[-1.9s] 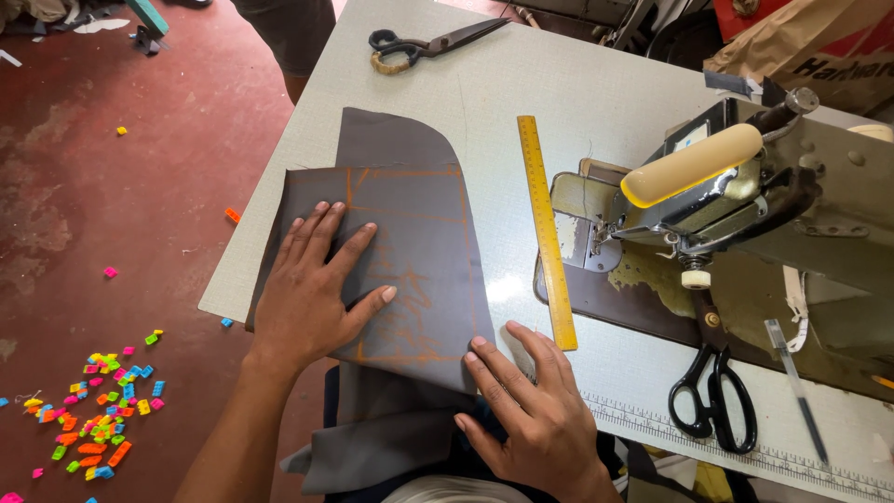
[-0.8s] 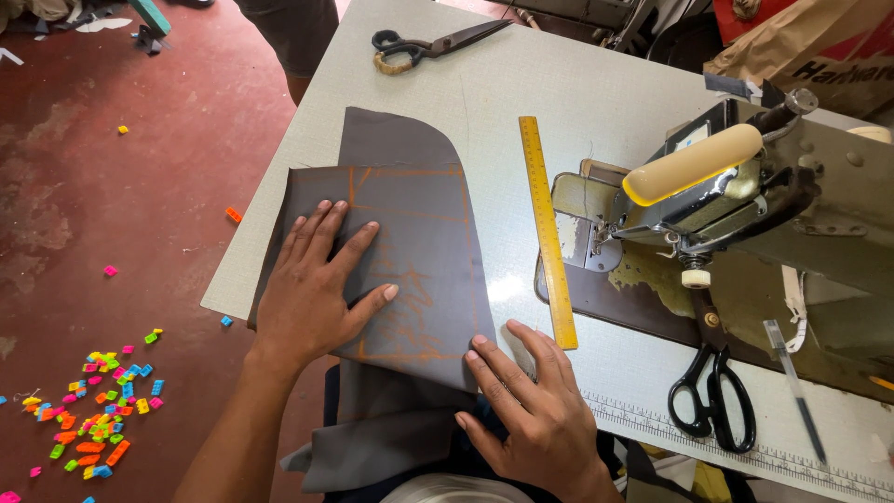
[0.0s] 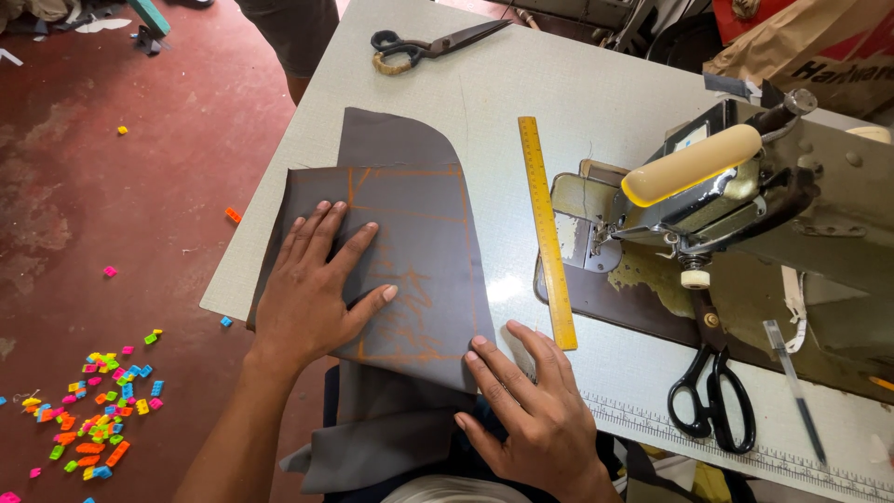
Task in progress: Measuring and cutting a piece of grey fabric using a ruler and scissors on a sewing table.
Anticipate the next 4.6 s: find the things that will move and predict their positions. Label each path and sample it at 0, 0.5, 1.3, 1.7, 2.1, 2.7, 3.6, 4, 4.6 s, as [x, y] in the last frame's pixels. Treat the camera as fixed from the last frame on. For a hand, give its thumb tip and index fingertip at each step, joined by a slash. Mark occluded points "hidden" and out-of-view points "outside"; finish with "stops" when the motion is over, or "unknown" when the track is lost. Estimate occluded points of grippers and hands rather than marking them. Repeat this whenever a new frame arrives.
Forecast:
left hand: [391, 288]/[372, 225] [391, 289]/[372, 225] [422, 296]/[403, 223] [425, 287]/[407, 215] [426, 281]/[408, 211] [363, 302]/[344, 251] [343, 331]/[329, 293] [321, 319]/[330, 292] [313, 315]/[332, 290]

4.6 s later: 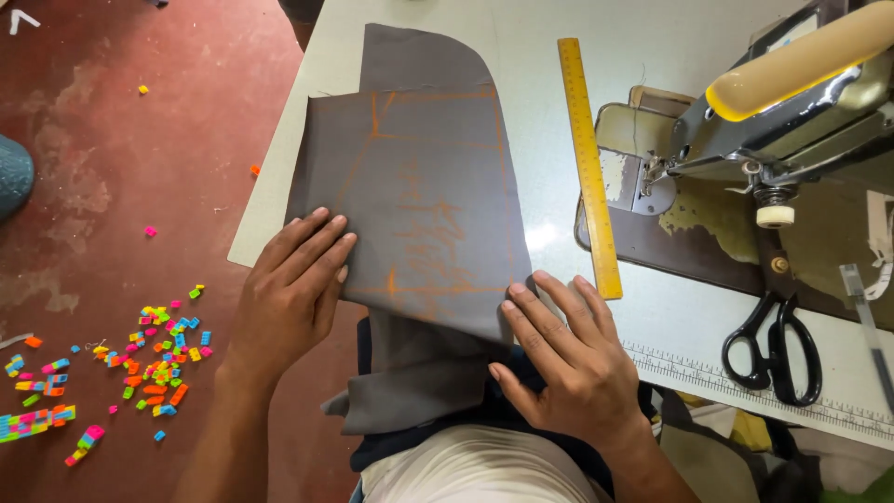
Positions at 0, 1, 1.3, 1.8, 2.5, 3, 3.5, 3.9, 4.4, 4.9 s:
left hand: [337, 263]/[355, 237] [359, 245]/[365, 216] [366, 247]/[364, 219] [369, 244]/[367, 216] [383, 248]/[378, 211] [479, 276]/[463, 194] [487, 292]/[466, 196] stops

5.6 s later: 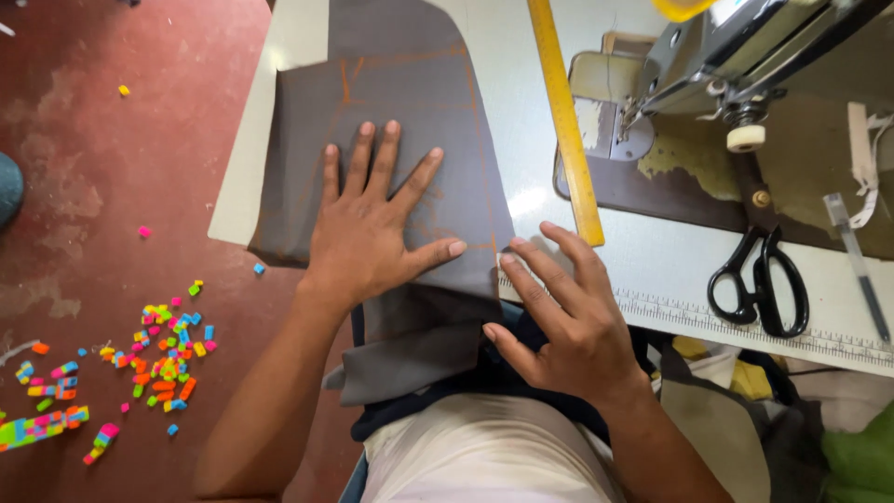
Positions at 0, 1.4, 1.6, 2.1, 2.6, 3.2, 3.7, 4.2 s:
left hand: [461, 247]/[438, 151] [329, 234]/[322, 228] [339, 273]/[329, 255] [334, 288]/[329, 253] [332, 298]/[324, 252] [327, 299]/[319, 258] [333, 283]/[324, 266] [389, 229]/[377, 190]
right hand: [484, 323]/[504, 263] [459, 322]/[488, 252] [455, 324]/[484, 253] [454, 319]/[482, 250] [462, 323]/[483, 249] stops

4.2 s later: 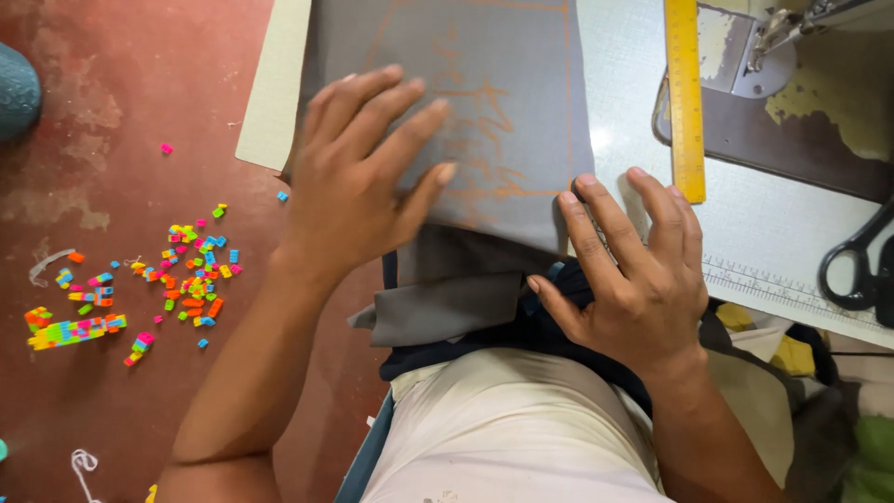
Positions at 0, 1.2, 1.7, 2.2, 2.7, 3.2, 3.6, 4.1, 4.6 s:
black-handled tailor's scissors with brass pivot: [877, 235] [882, 245] [767, 284] [607, 340] [590, 308] [587, 328] [592, 296] [584, 296] [590, 245]
grey fabric with orange chalk marks: [450, 73] [446, 103] [431, 108] [433, 100] [441, 73] [444, 73] [440, 73] [442, 70] [439, 66]
left hand: [455, 162]/[445, 111] [547, 184]/[544, 78] [539, 163]/[520, 77] [540, 170]/[520, 78] [546, 165]/[526, 57] [549, 162]/[527, 57] [545, 167]/[525, 57] stops
right hand: [528, 274]/[565, 196] [853, 296]/[837, 306] unknown

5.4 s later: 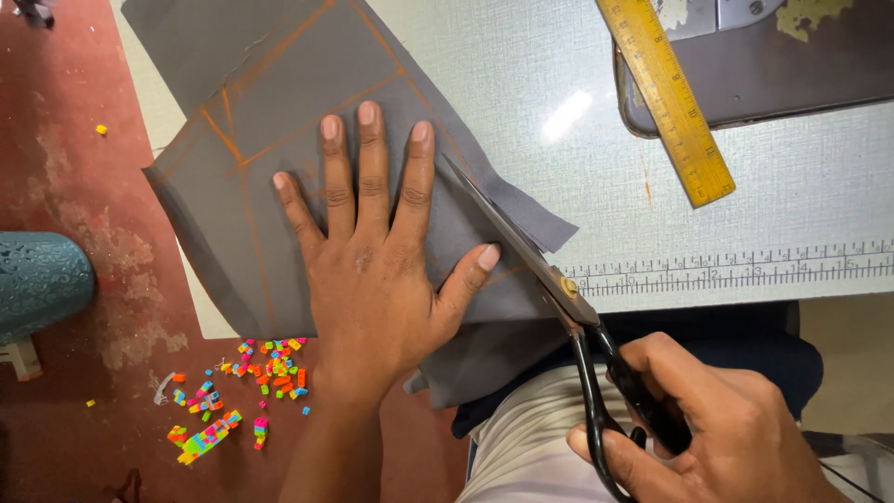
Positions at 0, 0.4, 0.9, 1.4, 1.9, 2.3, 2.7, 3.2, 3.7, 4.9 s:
black-handled tailor's scissors with brass pivot: [573, 302] [577, 305] [561, 282] [542, 257] [528, 238] [530, 236] [509, 207] [498, 187] [490, 177] [459, 124]
right hand: [584, 438]/[618, 402] [591, 437]/[620, 393] [576, 412]/[609, 381] [554, 386]/[601, 368] [532, 368]/[595, 354] [537, 366]/[599, 354] [514, 330]/[585, 320] [505, 310]/[576, 297] [497, 294]/[571, 291] [470, 236]/[549, 233]

